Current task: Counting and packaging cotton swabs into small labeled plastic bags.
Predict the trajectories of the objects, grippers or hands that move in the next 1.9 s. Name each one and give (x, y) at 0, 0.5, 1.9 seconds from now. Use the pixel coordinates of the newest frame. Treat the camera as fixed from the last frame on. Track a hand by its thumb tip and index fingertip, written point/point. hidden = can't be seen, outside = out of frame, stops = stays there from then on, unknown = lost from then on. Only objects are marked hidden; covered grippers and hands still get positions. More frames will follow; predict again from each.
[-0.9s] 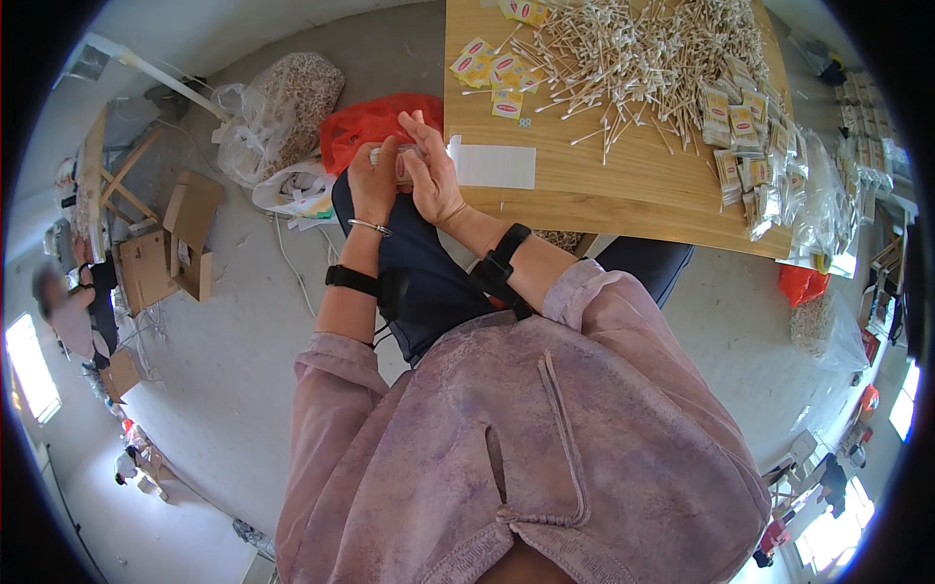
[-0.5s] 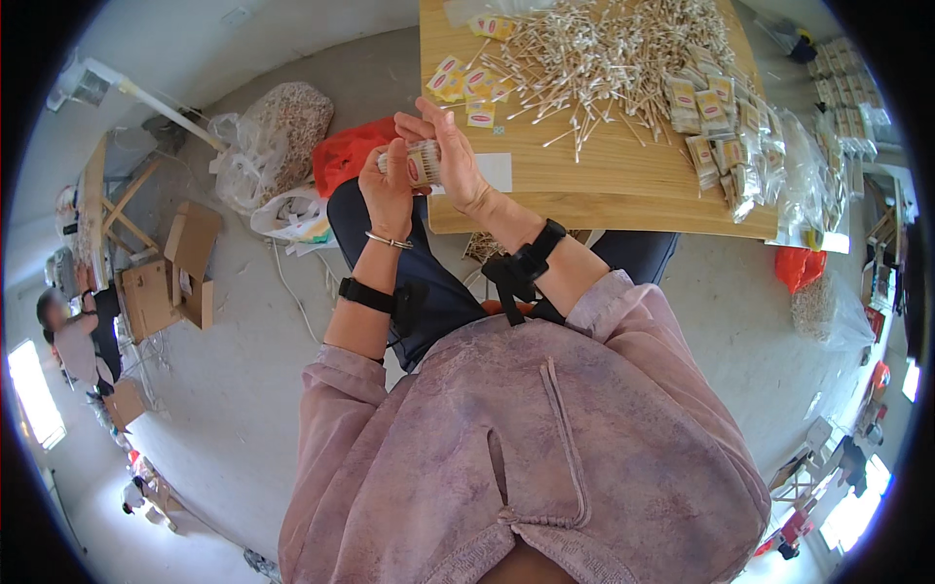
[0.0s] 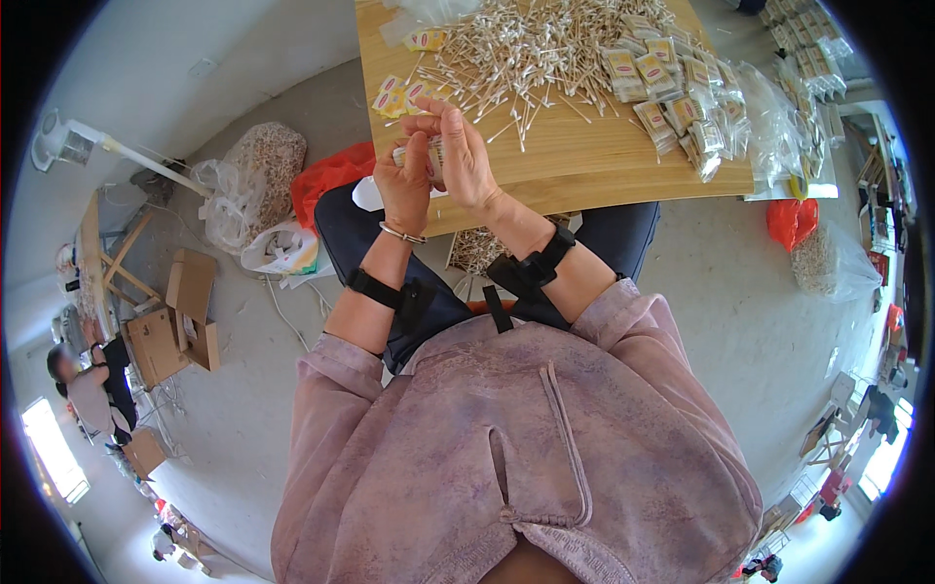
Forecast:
small labeled bag of cotton swabs: (425, 156) (406, 135) (408, 135)
left hand: (415, 134)/(424, 146) (378, 124)/(395, 130) (368, 125)/(391, 127)
right hand: (455, 109)/(421, 102) (423, 162)/(433, 154) (434, 147)/(439, 154)

